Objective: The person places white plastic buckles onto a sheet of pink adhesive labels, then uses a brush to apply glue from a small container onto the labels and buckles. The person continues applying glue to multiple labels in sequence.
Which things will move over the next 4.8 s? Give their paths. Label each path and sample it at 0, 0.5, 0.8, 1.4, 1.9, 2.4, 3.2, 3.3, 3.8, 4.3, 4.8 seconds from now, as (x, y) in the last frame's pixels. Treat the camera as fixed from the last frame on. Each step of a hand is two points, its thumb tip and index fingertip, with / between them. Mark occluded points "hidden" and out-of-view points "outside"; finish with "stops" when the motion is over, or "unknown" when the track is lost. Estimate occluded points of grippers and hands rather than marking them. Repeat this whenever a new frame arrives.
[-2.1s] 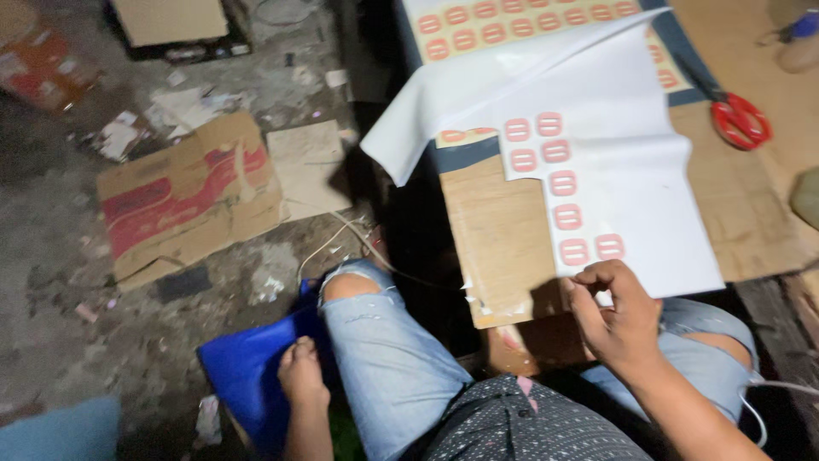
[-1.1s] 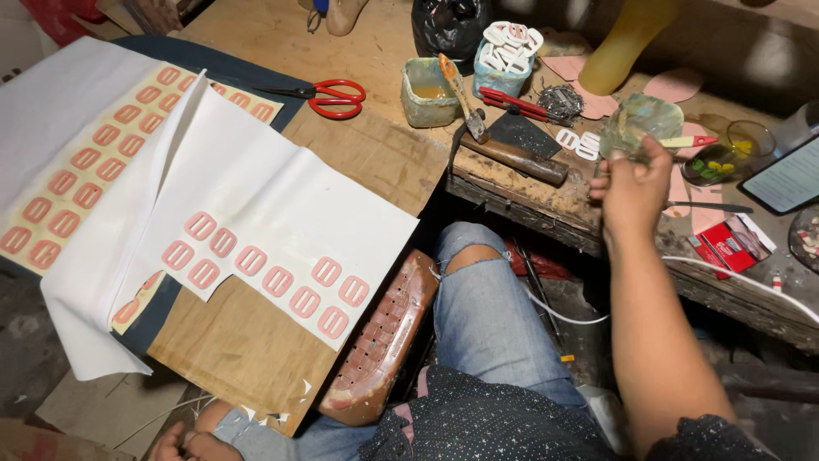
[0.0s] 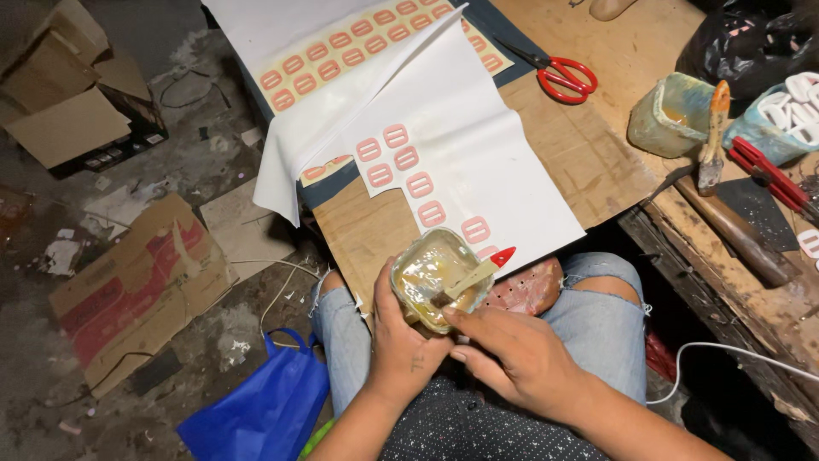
small square translucent glue container: (438, 278) (442, 301) (436, 297) (437, 298) (440, 302) (381, 252) (384, 237) stops
small brush with red-tipped handle: (475, 275) (460, 324) (482, 297) (466, 305) (461, 320) (534, 257) (482, 259) (473, 262) (455, 272) (476, 258) (483, 242)
left hand: (459, 320)/(386, 259) (458, 334)/(405, 280) (460, 336)/(399, 279) (464, 344)/(402, 276) (463, 346)/(412, 271) (418, 288)/(347, 248) (419, 276)/(350, 235) (419, 275)/(351, 235) stops
right hand: (463, 357)/(457, 320) (485, 344)/(482, 320) (497, 313)/(495, 294) (483, 323)/(474, 307) (477, 338)/(471, 319) (544, 265)/(548, 253) (496, 272)/(491, 260) (488, 275)/(482, 265) (470, 286)/(466, 269) (491, 270)/(492, 258) (487, 250)/(501, 247)

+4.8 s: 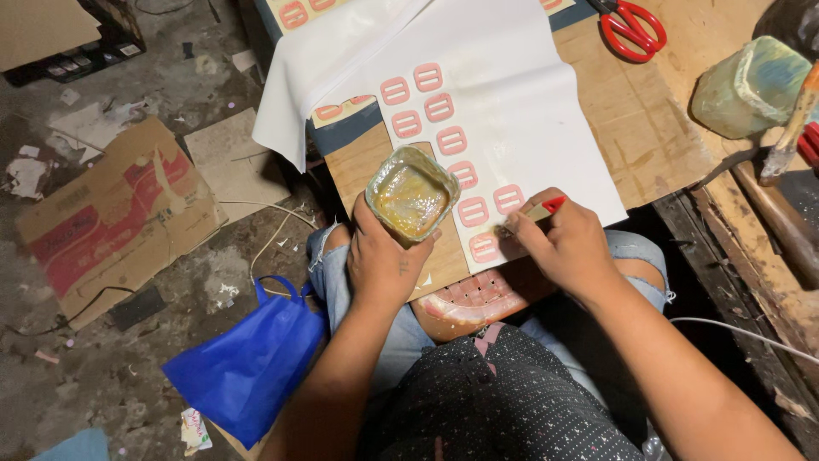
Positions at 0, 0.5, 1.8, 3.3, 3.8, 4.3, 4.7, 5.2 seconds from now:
small square translucent glue container: (411, 195) (410, 194) (408, 196) (417, 201) (418, 199) (423, 204) (425, 206) (407, 190)
small brush with red-tipped handle: (530, 218) (506, 235) (543, 261) (511, 222) (513, 223) (522, 216) (452, 216) (534, 221)
left hand: (437, 236)/(363, 190) (435, 236)/(362, 190) (435, 237)/(360, 191) (431, 243)/(369, 185) (433, 245)/(370, 185) (434, 245)/(371, 186) (437, 244)/(377, 189) (416, 240)/(342, 191)
right hand: (511, 220)/(525, 218) (493, 234)/(505, 231) (527, 257)/(534, 261) (498, 224)/(507, 226) (500, 223)/(512, 220) (515, 226)/(514, 212) (448, 223)/(444, 205) (522, 229)/(523, 215)

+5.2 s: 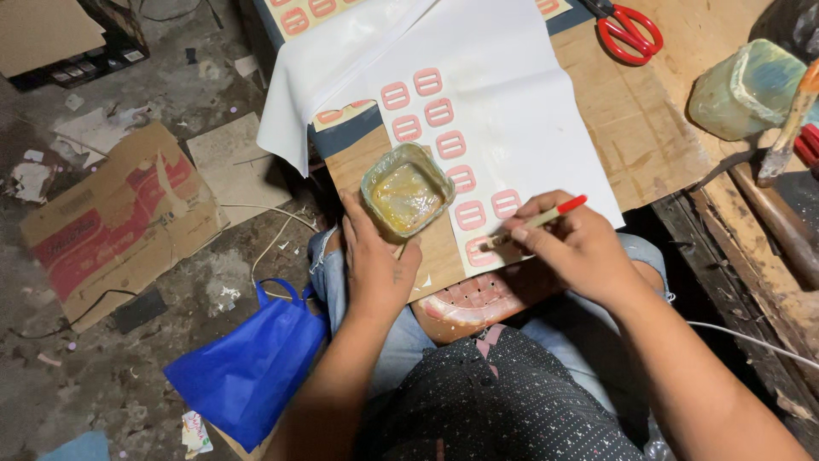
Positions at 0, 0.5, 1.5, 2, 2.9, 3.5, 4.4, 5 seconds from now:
small brush with red-tipped handle: (534, 223) (510, 265) (526, 259) (530, 244) (515, 279) (528, 266) (523, 275) (513, 277)
left hand: (416, 242)/(343, 193) (462, 294)/(463, 277) stops
right hand: (522, 230)/(522, 217) (500, 276)/(493, 263) (509, 262)/(512, 259) (519, 247)/(514, 244) (509, 291)/(501, 274) (519, 272)/(512, 257) (513, 280)/(507, 269) (504, 286)/(499, 269)

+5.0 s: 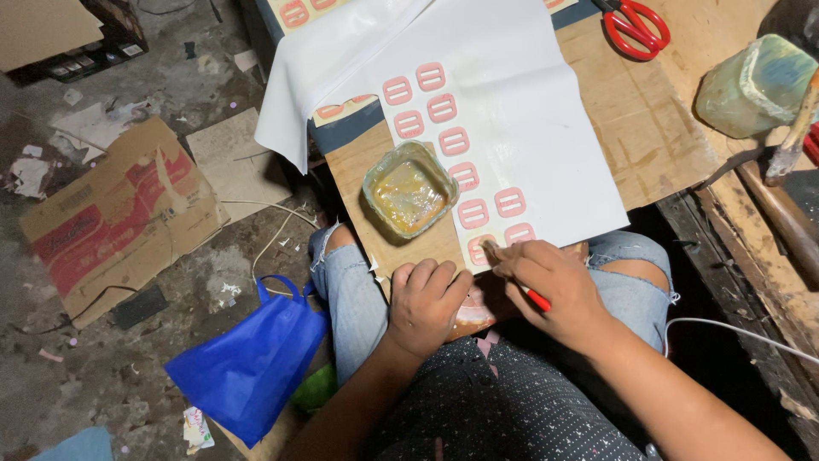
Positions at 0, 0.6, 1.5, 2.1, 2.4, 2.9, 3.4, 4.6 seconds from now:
small square translucent glue container: (411, 191) (411, 191) (411, 191) (411, 191) (410, 191) (429, 216) (436, 220) (381, 208)
small brush with red-tipped handle: (516, 275) (534, 235) (543, 254) (569, 257) (541, 245) (425, 228) (470, 224) (515, 218)
left hand: (464, 291)/(468, 271) (464, 291)/(469, 272) (465, 291)/(468, 272) (447, 276)/(397, 254) (427, 234)/(360, 172) (424, 247)/(398, 205) (431, 247)/(412, 212) (435, 264)/(393, 242)
right hand: (507, 285)/(501, 268) (515, 241)/(515, 244) (524, 247)/(531, 247) (565, 256)/(566, 244) (549, 261)/(543, 237) (456, 252)/(430, 234) (470, 232)/(471, 218) (509, 224)/(509, 213)

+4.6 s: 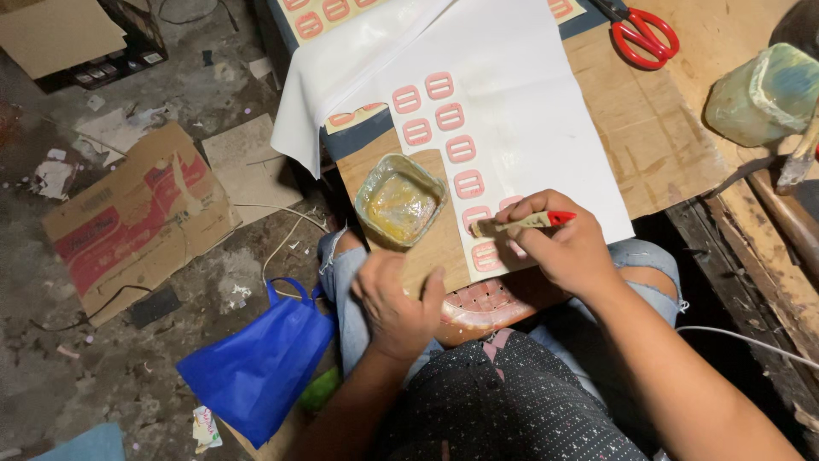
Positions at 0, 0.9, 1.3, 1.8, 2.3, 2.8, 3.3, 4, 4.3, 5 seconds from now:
small brush with red-tipped handle: (522, 224) (511, 218) (510, 228) (527, 194) (518, 206) (510, 241) (505, 229) (482, 214) (487, 204) (522, 195)
left hand: (442, 268)/(401, 246) (468, 296)/(472, 273) stops
right hand: (516, 230)/(516, 219) (502, 224)/(503, 212) (507, 235)/(502, 228) (519, 197)/(522, 197) (506, 209)/(515, 205) (503, 251)/(496, 230) (495, 233)/(500, 221) (471, 222)/(475, 208) (473, 209)/(483, 196) (507, 197)/(525, 197)

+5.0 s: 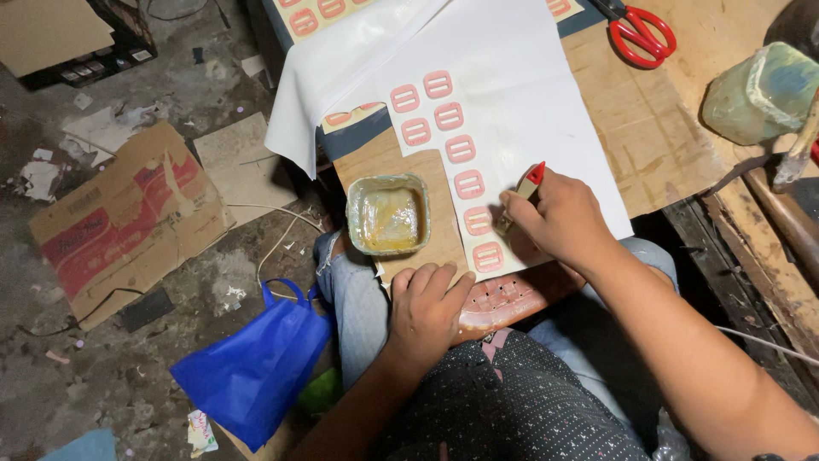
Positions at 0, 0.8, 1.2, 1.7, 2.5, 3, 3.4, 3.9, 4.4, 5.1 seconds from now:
small square translucent glue container: (388, 215) (388, 215) (388, 215) (388, 215) (388, 215) (388, 215) (394, 214) (426, 253) (426, 263) (427, 256)
small brush with red-tipped handle: (521, 195) (517, 192) (508, 204) (537, 213) (517, 224) (547, 227) (519, 229) (467, 260) (455, 274) (460, 265)
left hand: (463, 297)/(471, 273) (464, 298)/(466, 275) (467, 294)/(468, 276) (468, 290)/(466, 279) (469, 291)/(461, 284) (452, 313)/(424, 295) (411, 258)/(342, 195) (436, 271)/(384, 248) (437, 273)/(396, 264) (447, 278)/(390, 256)
right hand: (506, 196)/(523, 196) (501, 189)/(520, 188) (492, 204)/(495, 208) (519, 209)/(532, 210) (506, 218)/(514, 221) (539, 219)/(538, 223) (532, 240)/(524, 222) (469, 271)/(472, 254) (453, 273)/(457, 269) (464, 259)/(460, 259)

